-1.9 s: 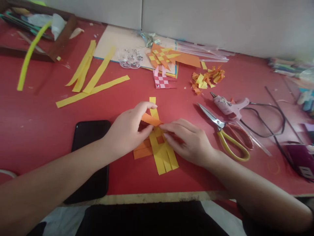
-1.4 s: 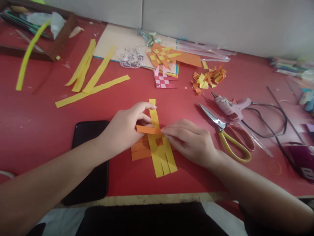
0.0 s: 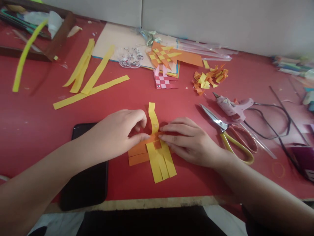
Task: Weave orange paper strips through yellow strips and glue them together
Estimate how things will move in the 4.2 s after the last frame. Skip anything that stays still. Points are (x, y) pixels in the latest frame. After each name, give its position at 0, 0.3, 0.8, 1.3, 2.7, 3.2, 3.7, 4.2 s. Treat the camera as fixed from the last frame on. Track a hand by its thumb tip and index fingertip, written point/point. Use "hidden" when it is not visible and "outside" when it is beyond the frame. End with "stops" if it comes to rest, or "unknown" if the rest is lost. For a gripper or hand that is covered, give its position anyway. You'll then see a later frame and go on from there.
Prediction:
yellow and orange woven paper piece: (156, 148) (157, 148) (157, 149) (158, 149) (158, 150) (159, 152) (161, 154) (162, 150)
left hand: (148, 134)/(141, 130) (147, 139)/(140, 133) (146, 141)/(140, 135) (144, 140)/(152, 139) (148, 145)/(141, 143) (151, 143)/(148, 137) (160, 143)/(153, 142) (161, 139)/(157, 134)
right hand: (169, 142)/(158, 140) (169, 142)/(159, 138) (168, 142)/(162, 137) (168, 142)/(162, 139) (168, 143)/(162, 134) (166, 140)/(165, 138) (167, 143)/(168, 137) (172, 136)/(171, 139)

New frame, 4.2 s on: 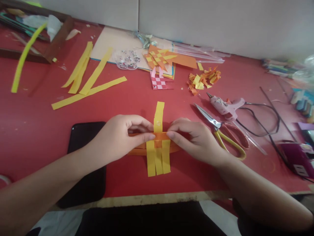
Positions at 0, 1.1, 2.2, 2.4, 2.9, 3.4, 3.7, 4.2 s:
yellow and orange woven paper piece: (158, 147) (156, 157) (154, 167) (155, 168) (157, 147) (159, 146) (160, 141) (159, 138)
left hand: (157, 137)/(153, 133) (158, 138)/(159, 144) (160, 147)/(160, 153) (161, 147)/(161, 153) (160, 131)/(155, 132) (158, 138)/(156, 124) (156, 128)/(154, 122) (150, 133)/(148, 121)
right hand: (168, 133)/(167, 137) (166, 137)/(162, 137) (169, 141)/(169, 146) (169, 140)/(170, 144) (188, 113)/(181, 113) (167, 129)/(166, 131) (166, 126)/(168, 131) (205, 105)/(205, 104)

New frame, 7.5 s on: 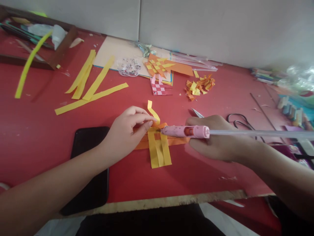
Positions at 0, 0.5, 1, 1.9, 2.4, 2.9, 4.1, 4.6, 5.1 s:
pink hot glue gun: (189, 132) (213, 120) (232, 111) (216, 108) stops
left hand: (151, 121)/(156, 122) (150, 120)/(152, 125) (149, 122)/(150, 122) (143, 126)/(141, 117) (142, 128)/(141, 125) (140, 129)/(142, 131) (141, 130)/(148, 129) (151, 145)/(157, 138) (151, 145)/(156, 136)

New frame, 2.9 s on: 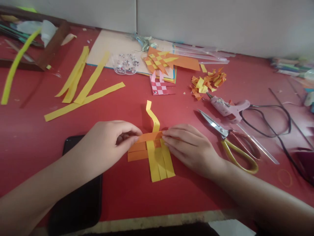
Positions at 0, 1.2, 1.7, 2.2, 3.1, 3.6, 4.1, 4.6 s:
left hand: (137, 136)/(140, 137) (138, 138)/(146, 136) (150, 154)/(157, 145) (149, 154)/(156, 143) (162, 167)/(160, 144) (163, 178)/(159, 145) (157, 161)/(159, 142) (154, 156)/(153, 149)
right hand: (168, 144)/(163, 141) (168, 144)/(162, 143) (167, 143)/(162, 143) (168, 143)/(159, 141) (168, 143)/(159, 141) (169, 142)/(162, 139) (171, 140)/(165, 140) (167, 138)/(161, 122)

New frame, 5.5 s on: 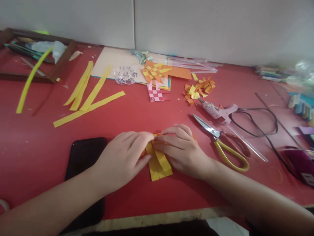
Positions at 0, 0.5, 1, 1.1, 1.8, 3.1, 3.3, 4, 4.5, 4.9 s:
yellow and orange woven paper piece: (157, 154) (156, 155) (156, 154) (156, 154) (154, 155) (161, 170) (161, 171) (161, 168) (161, 172) (157, 160)
left hand: (148, 151)/(152, 140) (146, 149)/(155, 138) (144, 148)/(154, 134) (144, 147)/(154, 134) (148, 151)/(156, 141) (160, 159)/(156, 156) (159, 159)/(156, 156) (159, 158)/(157, 153) (157, 158)/(158, 163) (150, 146)/(152, 145)
right hand: (163, 148)/(155, 147) (164, 150)/(156, 153) (164, 153)/(159, 157) (165, 153)/(160, 157) (172, 169)/(157, 161) (161, 153)/(162, 157) (159, 154)/(163, 158) (164, 153)/(165, 156) (164, 154)/(164, 162) (166, 154)/(160, 140)

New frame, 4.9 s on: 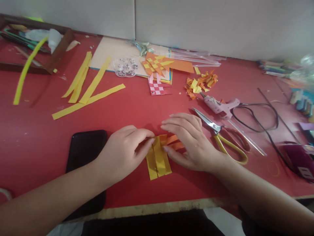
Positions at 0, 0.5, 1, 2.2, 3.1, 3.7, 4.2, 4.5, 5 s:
pink hot glue gun: (219, 107) (219, 107) (219, 107) (219, 107) (219, 107) (216, 118) (211, 137) (189, 133) (183, 133)
left hand: (151, 139)/(152, 138) (146, 138)/(154, 132) (147, 140)/(145, 140) (150, 143)/(142, 147) (147, 140)/(155, 133) stops
right hand: (167, 147)/(161, 133) (166, 151)/(157, 148) (165, 145)/(157, 145) (176, 156)/(163, 156) (235, 104)/(227, 90) unknown

